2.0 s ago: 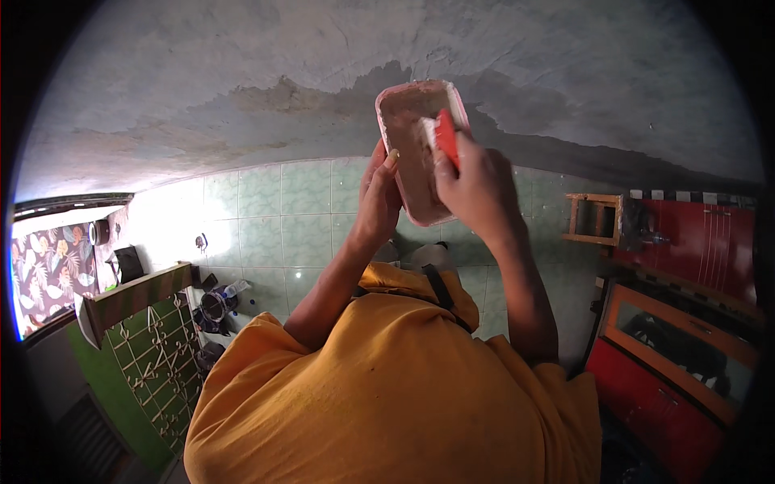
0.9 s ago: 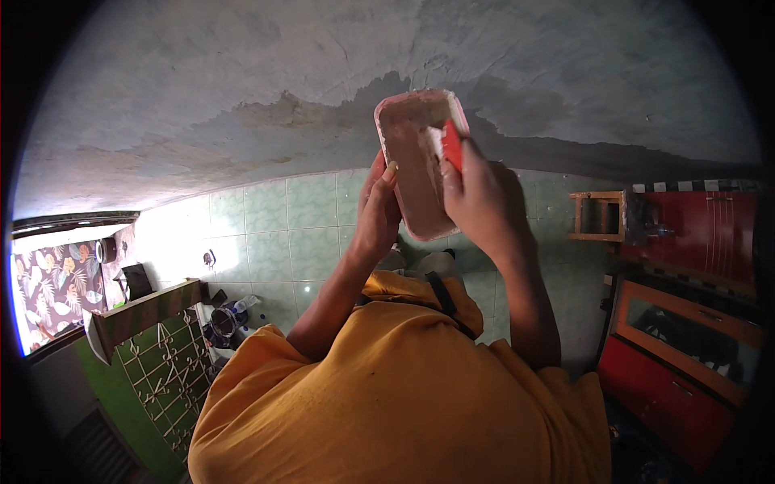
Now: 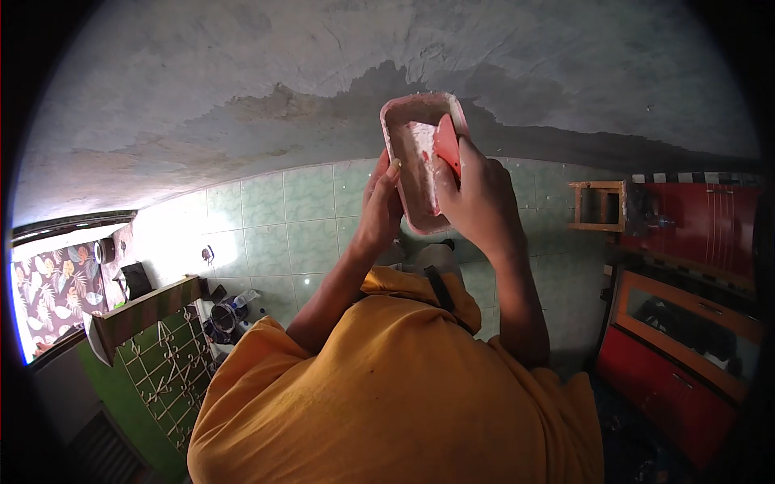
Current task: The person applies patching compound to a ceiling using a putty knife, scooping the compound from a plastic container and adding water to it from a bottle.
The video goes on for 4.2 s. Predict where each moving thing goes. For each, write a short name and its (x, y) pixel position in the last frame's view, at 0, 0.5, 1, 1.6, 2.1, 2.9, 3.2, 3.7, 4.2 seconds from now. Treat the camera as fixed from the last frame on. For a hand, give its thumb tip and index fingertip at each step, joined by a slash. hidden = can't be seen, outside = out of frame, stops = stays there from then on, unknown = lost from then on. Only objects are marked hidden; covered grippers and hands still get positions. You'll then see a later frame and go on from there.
red putty knife: (437, 151) (434, 153) (423, 144) (428, 157) (431, 137) (440, 152) (436, 150) (408, 158) (422, 155)
left hand: (394, 160)/(407, 136) (387, 160)/(404, 134) (390, 160)/(399, 133) (390, 161)/(397, 136) (390, 166)/(409, 148) (388, 166)/(402, 143) (391, 170)/(406, 142) (387, 176)/(402, 147) (383, 174)/(403, 147)
right hand: (436, 167)/(445, 159) (435, 165)/(443, 147) (422, 150)/(433, 133) (430, 165)/(436, 147) (429, 148)/(437, 135) (436, 160)/(446, 144) (431, 152)/(444, 140) (410, 166)/(418, 149) (422, 168)/(433, 151)

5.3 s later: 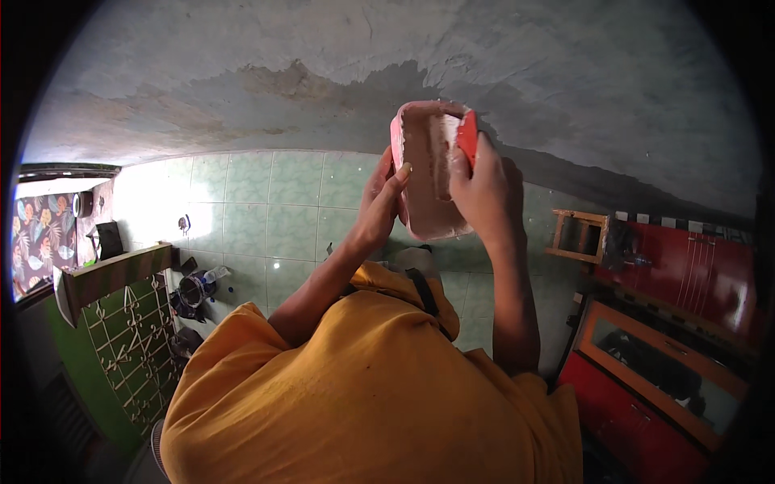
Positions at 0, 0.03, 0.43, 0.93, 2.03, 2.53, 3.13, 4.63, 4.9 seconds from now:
red putty knife: (459, 143) (464, 141) (476, 144) (458, 148) (454, 147) (425, 163) (446, 155) (430, 170) (435, 166)
left hand: (401, 161)/(409, 137) (401, 160)/(409, 136) (403, 158)/(409, 134) (398, 155)/(403, 131) (399, 159)/(404, 134) (399, 161)/(401, 133) (400, 169)/(421, 164) (400, 180)/(421, 163) (396, 173)/(412, 152)
right hand: (452, 151)/(462, 141) (455, 151)/(465, 141) (468, 147)/(478, 144) (452, 152)/(462, 150) (451, 152)/(461, 144) (424, 170)/(434, 160) (453, 167)/(459, 153) (434, 179)/(442, 166) (441, 173)/(450, 164)

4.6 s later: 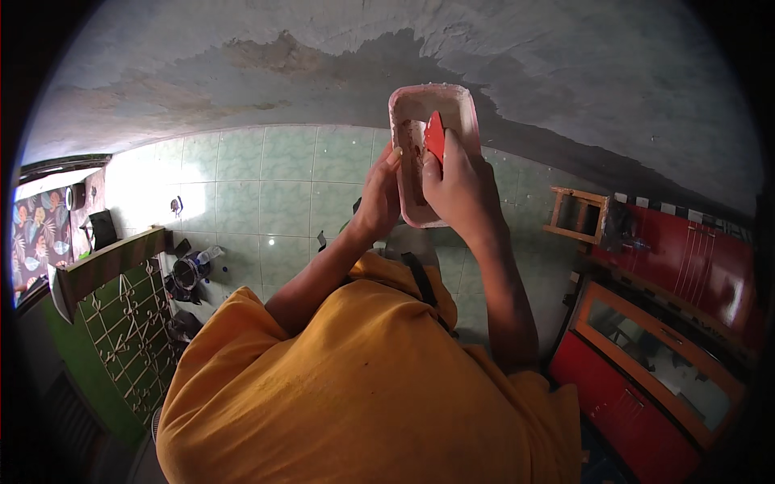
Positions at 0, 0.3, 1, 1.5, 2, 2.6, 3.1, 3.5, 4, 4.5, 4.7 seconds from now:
pink plastic container: (432, 152) (427, 150) (417, 150) (414, 161) (401, 157) (407, 164) (406, 169) (396, 200) (368, 188) (338, 184) (347, 190)
red putty knife: (429, 142) (434, 138) (521, 152) (457, 181) (531, 157) (502, 156) (446, 211) (449, 231) (424, 199) (388, 181) (424, 165)
left hand: (395, 152)/(419, 135) (392, 144)/(409, 122) (377, 136)/(396, 118) (373, 134)/(406, 130) (361, 126)/(387, 124) (419, 130)/(402, 103) (409, 133)/(400, 145) (385, 174)/(386, 179) (333, 179)/(354, 172) (307, 170)/(327, 160) (312, 181)/(333, 171)
right hand: (433, 151)/(442, 137) (441, 145)/(450, 136) (543, 141)/(536, 139) (480, 195)/(475, 163) (530, 177)/(539, 155) (520, 143)/(528, 120) (455, 194)/(446, 185) (459, 216)/(449, 212) (435, 191)/(431, 188) (398, 181)/(399, 174) (426, 172)/(429, 164)

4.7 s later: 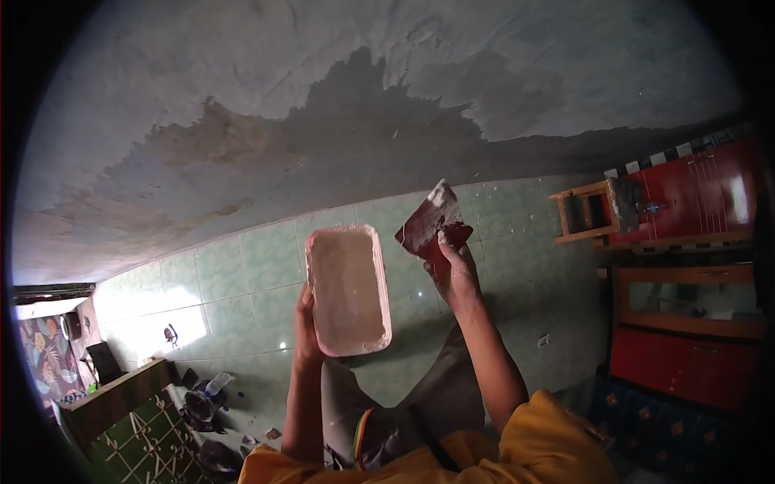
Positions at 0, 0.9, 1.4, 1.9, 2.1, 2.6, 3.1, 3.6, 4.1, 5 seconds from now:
pink plastic container: (348, 290) (358, 338) (339, 351) (350, 356) (346, 360) (351, 364) (360, 360) (363, 362) (359, 350) (442, 323)
red putty knife: (432, 227) (405, 100) (406, 97) (427, 69) (412, 100) (400, 130) (434, 111) (424, 105) (419, 179) (464, 299)
left hand: (299, 292)/(323, 271) (325, 348)/(334, 327) (303, 356)/(319, 335) (312, 360)/(328, 342) (309, 367)/(324, 346) (316, 365)/(328, 349) (328, 368)/(340, 349) (331, 365)/(344, 349) (328, 355)/(336, 340) (412, 328)/(412, 309)
right hand: (439, 235)/(437, 224) (407, 118)/(403, 93) (410, 114)/(401, 88) (427, 88)/(422, 56) (424, 117)/(415, 87) (411, 142)/(399, 120) (428, 126)/(423, 103) (432, 126)/(418, 104) (425, 180)/(422, 173) (463, 298)/(459, 280)

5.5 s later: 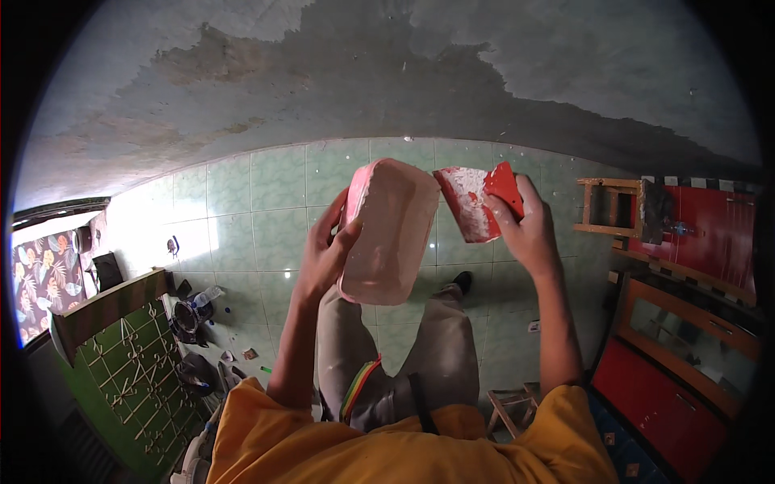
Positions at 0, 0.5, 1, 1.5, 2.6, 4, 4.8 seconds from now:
pink plastic container: (386, 231) (374, 206) (382, 206) (360, 207) (369, 249) (383, 203) (385, 236)
red putty knife: (480, 201) (464, 188) (437, 229) (409, 259) (458, 80) (440, 166) (472, 200)
left hand: (358, 218)/(352, 187) (375, 195)/(351, 153) (391, 182)/(373, 158) (355, 178)/(351, 184) (343, 239)/(349, 226) (343, 199)/(350, 184) (353, 229)/(344, 202)
right hand: (488, 195)/(500, 183) (469, 177)/(478, 161) (443, 213)/(443, 199) (409, 240)/(403, 232) (463, 95)/(470, 73) (444, 183)/(437, 160) (483, 196)/(487, 188)

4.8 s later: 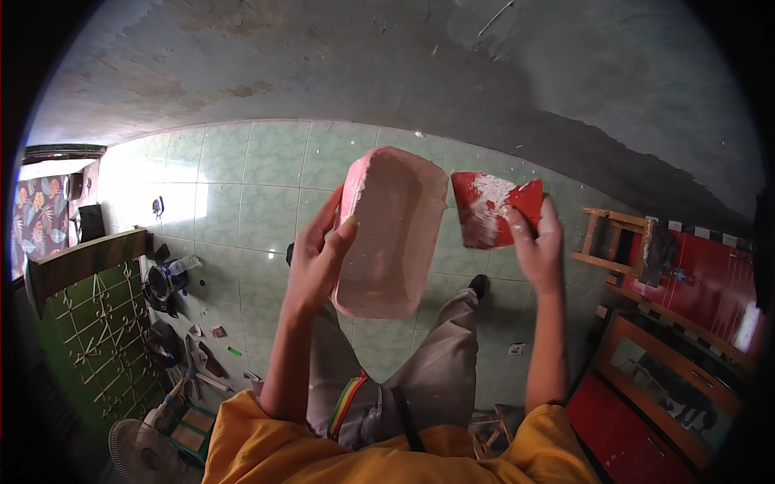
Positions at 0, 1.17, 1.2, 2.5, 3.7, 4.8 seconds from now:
pink plastic container: (387, 232) (377, 200) (378, 201) (332, 250) (340, 257) (350, 257)
red putty knife: (494, 209) (500, 121) (511, 105) (476, 26) (543, 55) (492, 52)
left hand: (351, 217)/(346, 184) (354, 177)/(358, 171) (354, 177)/(358, 171) (303, 235)/(314, 222) (304, 240)/(327, 228) (322, 237)/(337, 231)
right hand: (509, 208)/(513, 199) (508, 136)/(501, 127) (524, 113)/(517, 107) (477, 47)/(481, 16) (532, 78)/(542, 50) (487, 69)/(496, 42)

